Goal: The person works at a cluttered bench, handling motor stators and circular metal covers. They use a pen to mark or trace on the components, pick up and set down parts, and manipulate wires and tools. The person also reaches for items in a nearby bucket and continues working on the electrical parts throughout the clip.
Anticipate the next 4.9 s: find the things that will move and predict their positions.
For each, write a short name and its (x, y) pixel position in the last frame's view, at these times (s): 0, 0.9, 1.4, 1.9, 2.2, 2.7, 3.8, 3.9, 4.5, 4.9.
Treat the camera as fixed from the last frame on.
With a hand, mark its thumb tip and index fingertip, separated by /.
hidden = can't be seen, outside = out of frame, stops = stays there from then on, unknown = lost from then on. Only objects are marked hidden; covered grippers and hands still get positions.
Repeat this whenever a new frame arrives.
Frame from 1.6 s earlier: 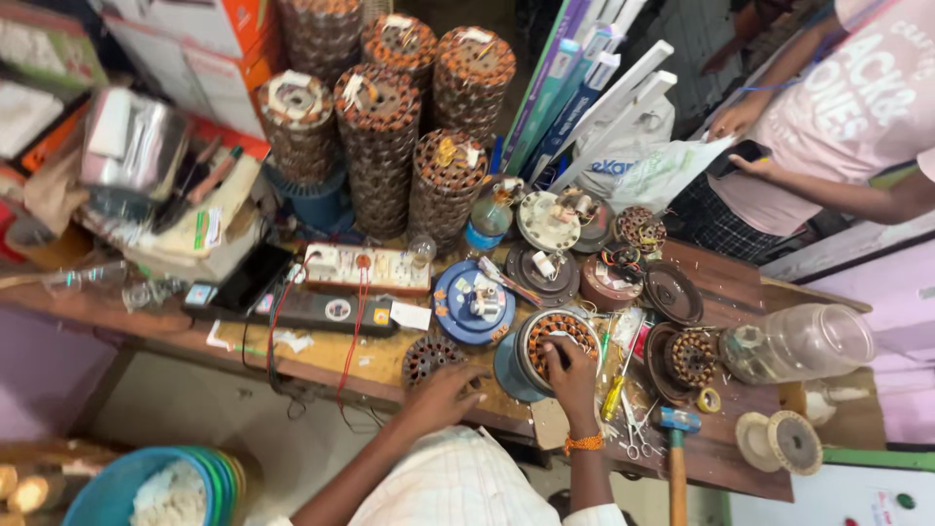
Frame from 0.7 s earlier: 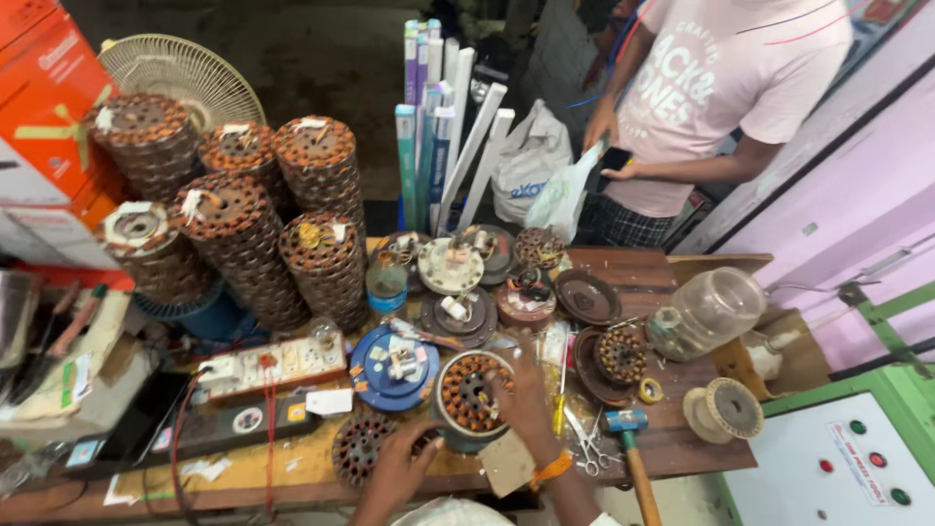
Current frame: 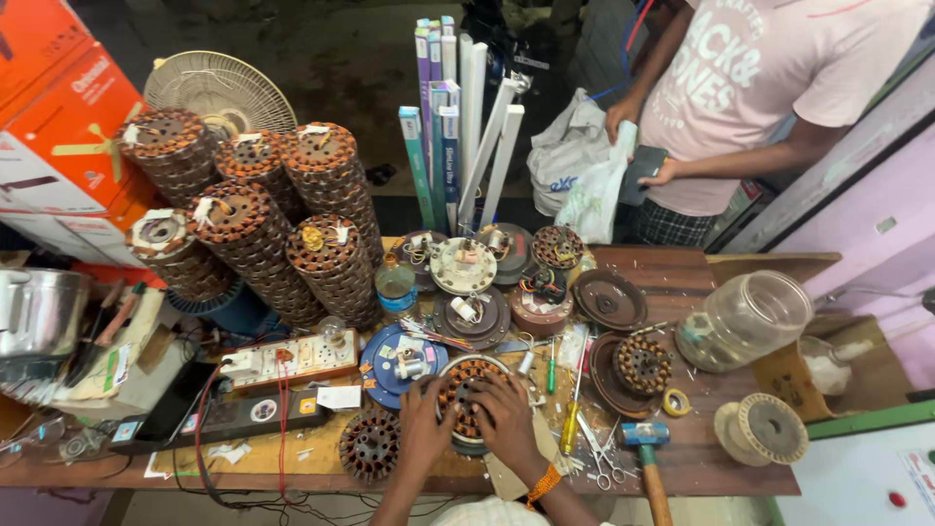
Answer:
left hand: (455, 409)/(445, 378) (424, 400)/(422, 391) (435, 402)/(429, 391) (434, 419)/(434, 405) (442, 415)/(443, 401) (440, 408)/(438, 395) (428, 408)/(419, 402) (427, 408)/(418, 404) (434, 416)/(424, 401) (408, 407)/(392, 385)
right hand: (476, 407)/(472, 398) (474, 411)/(469, 406) (477, 412)/(471, 407) (478, 418)/(472, 411) (482, 413)/(477, 407) (568, 368)/(576, 352) (484, 394)/(481, 392) stops

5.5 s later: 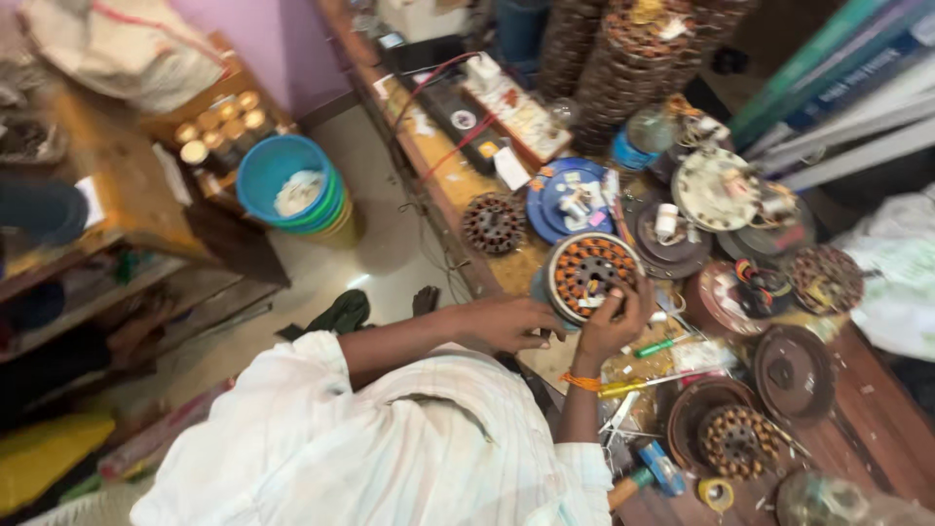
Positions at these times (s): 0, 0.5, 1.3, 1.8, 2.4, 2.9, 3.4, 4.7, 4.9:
left hand: (546, 349)/(563, 338) (404, 305)/(409, 294) (396, 266)/(403, 263) (341, 231)/(345, 226) (334, 67)/(335, 63) (363, 159)/(370, 159) (397, 116)/(408, 112) (389, 142)/(403, 125) (395, 130)/(419, 107)
right hand: (616, 292)/(614, 282) (637, 308)/(632, 296) (571, 362)/(573, 363) (466, 268)/(465, 267) (488, 246)/(486, 248) (446, 244)/(447, 246) (451, 282)/(453, 284) (417, 166)/(431, 140) (424, 155)/(437, 156)

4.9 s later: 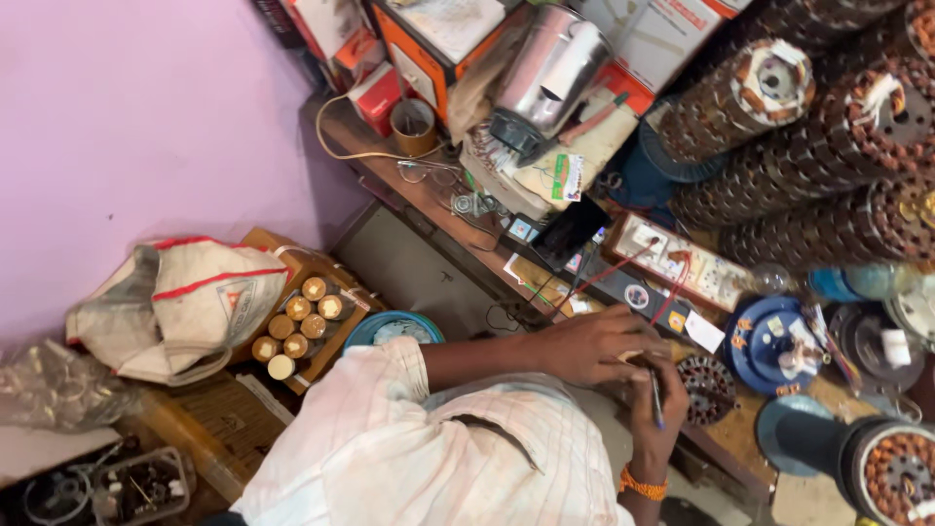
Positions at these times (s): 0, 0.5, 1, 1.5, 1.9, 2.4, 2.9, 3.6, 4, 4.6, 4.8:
grey ballpoint pen with blue end: (656, 394) (684, 424) outside outside outside outside outside outside outside (934, 472) outside
blue pen cap: hidden (643, 385) (697, 460) (595, 246) (613, 340) (614, 308) (622, 312) (703, 478) (708, 472) (727, 436) (722, 435)
left hand: (636, 380)/(661, 350) (633, 392)/(633, 380) (672, 458)/(693, 441) (591, 261)/(614, 231) (625, 353)/(632, 341) (633, 312)/(639, 309) (650, 321)/(625, 321) (734, 472)/(713, 474) (739, 464)/(719, 466) (759, 435)/(737, 434) (756, 433)/(735, 433)
right hand: (639, 368)/(642, 355) (656, 399)/(665, 380) (714, 507)/(705, 486) outside outside outside outside (903, 444)/(911, 433) (898, 443)/(901, 438) (880, 444)/(890, 441) (883, 447)/(889, 442)

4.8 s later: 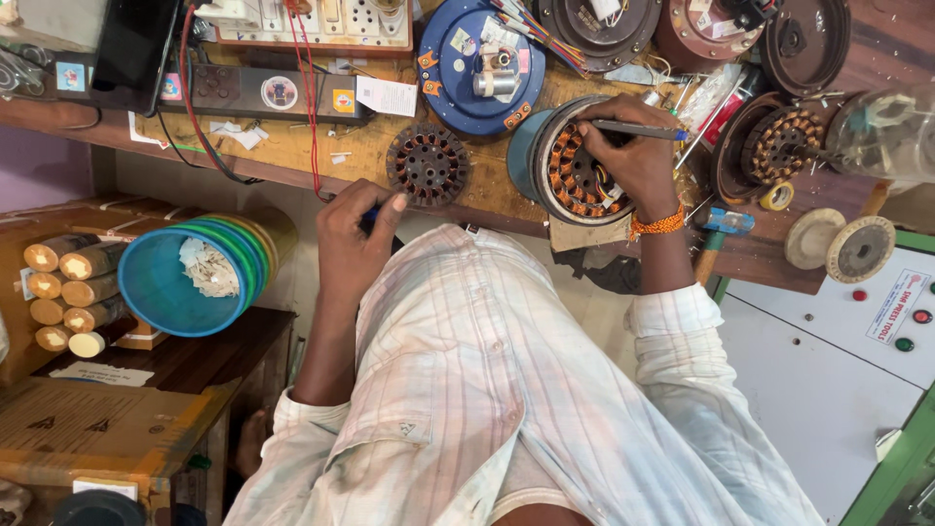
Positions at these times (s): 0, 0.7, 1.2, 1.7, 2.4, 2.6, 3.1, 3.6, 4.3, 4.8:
grey ballpoint pen with blue end: (633, 129) (635, 124) (641, 126) (637, 124) (641, 126) (666, 117) (667, 145) (657, 146) (637, 140) (643, 139)
blue pen cap: (371, 216) (373, 206) (369, 208) (369, 204) (368, 201) (370, 200) (356, 204) (365, 213) (373, 197) (379, 190)
left hand: (405, 195)/(394, 204) (405, 184)/(394, 195) (401, 187)/(388, 200) (403, 187)/(392, 200) (401, 183)/(391, 194) (402, 181)/(392, 192) (391, 184)/(380, 193) (400, 195)/(387, 206) (406, 184)/(394, 193) (414, 176)/(399, 186)
right hand: (584, 127)/(589, 117) (585, 123)/(589, 114) (590, 122)/(595, 115) (587, 122)/(593, 113) (590, 122)/(596, 115) (605, 110)/(612, 100) (624, 117)/(626, 106) (606, 116)/(610, 109) (594, 121)/(599, 113) (599, 121)/(605, 114)

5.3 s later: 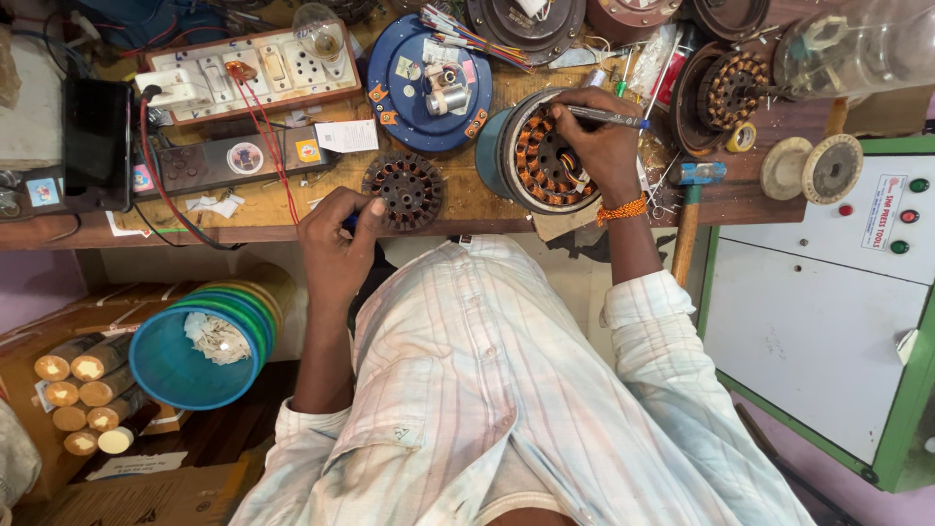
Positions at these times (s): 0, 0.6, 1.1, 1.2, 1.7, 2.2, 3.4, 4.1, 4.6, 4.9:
grey ballpoint pen with blue end: (599, 115) (615, 113) (618, 113) (617, 111) (607, 116) (601, 117) (605, 118) (611, 105) (580, 102) (569, 90)
blue pen cap: (351, 222) (355, 216) (341, 227) (340, 227) (346, 222) (351, 212) (350, 205) (352, 201) (378, 199) (408, 199)
left hand: (382, 199)/(372, 211) (384, 195)/(372, 207) (372, 205)/(360, 217) (371, 205)/(362, 218) (378, 201)/(366, 211) (382, 190)/(371, 202) (383, 185)/(371, 195) (384, 182)/(373, 188) (407, 183)/(395, 189) (437, 182)/(424, 188)
right hand: (555, 108)/(557, 99) (565, 102)/(565, 96) (572, 99)/(574, 92) (573, 100)/(573, 93) (565, 106)/(566, 98) (558, 106)/(561, 98) (564, 102)/(565, 99) (569, 97)/(562, 90) (544, 92)/(538, 84) (540, 86)/(535, 75)

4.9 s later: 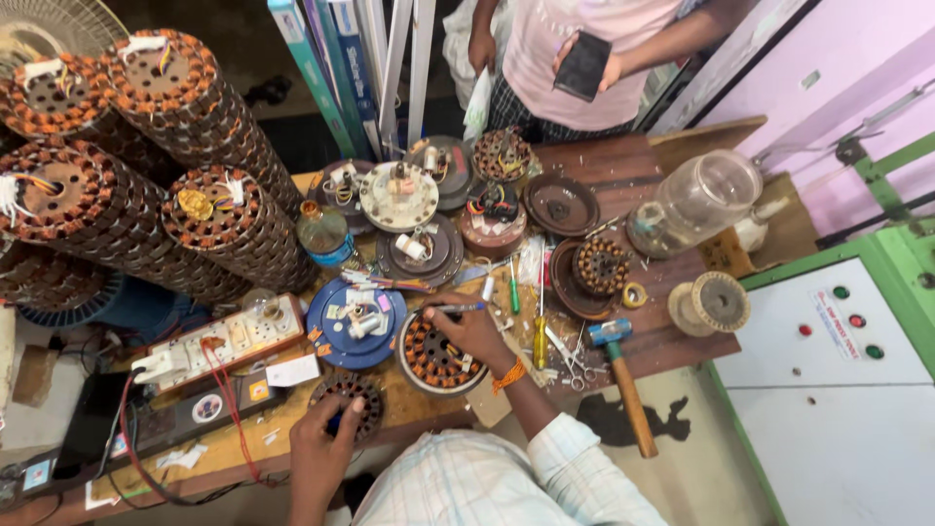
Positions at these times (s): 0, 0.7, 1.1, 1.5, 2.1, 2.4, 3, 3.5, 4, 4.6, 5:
grey ballpoint pen with blue end: (454, 308) (628, 268) (617, 278) (564, 286) (537, 298) (565, 314) (706, 316) (564, 337) (541, 338) (683, 391) (617, 340)
blue pen cap: (335, 422) (367, 413) (361, 458) (357, 439) (322, 450) (361, 454) (388, 442) (395, 367) (406, 390) (449, 427) (395, 426)
small copper-wound stator with shaft: (602, 264) (603, 260) (600, 271) (543, 274) (505, 285) stops
dark round motor cover with red centre: (587, 278) (587, 278) (587, 278) (587, 278) (587, 278) (583, 281) (637, 274) (465, 331) (460, 346) (590, 398) (610, 294)
left hand: (357, 402)/(351, 409) (392, 398)/(384, 401) (383, 438)/(374, 446) (379, 421)/(371, 423) (347, 428)/(337, 437) (386, 433)/(377, 439) (409, 422)/(401, 428) (407, 362)/(422, 355) (425, 373)/(431, 368) (485, 437)/(468, 394) (372, 405)/(405, 390)
right hand: (428, 311)/(428, 304) (620, 247)/(654, 239) (603, 254)/(621, 252) (561, 270)/(563, 262) (537, 289)/(544, 260) (563, 324)/(560, 284) (690, 297)/(688, 277) (543, 317)/(525, 304) (523, 316)/(518, 298) (683, 399)/(680, 370) (602, 296)/(619, 287)

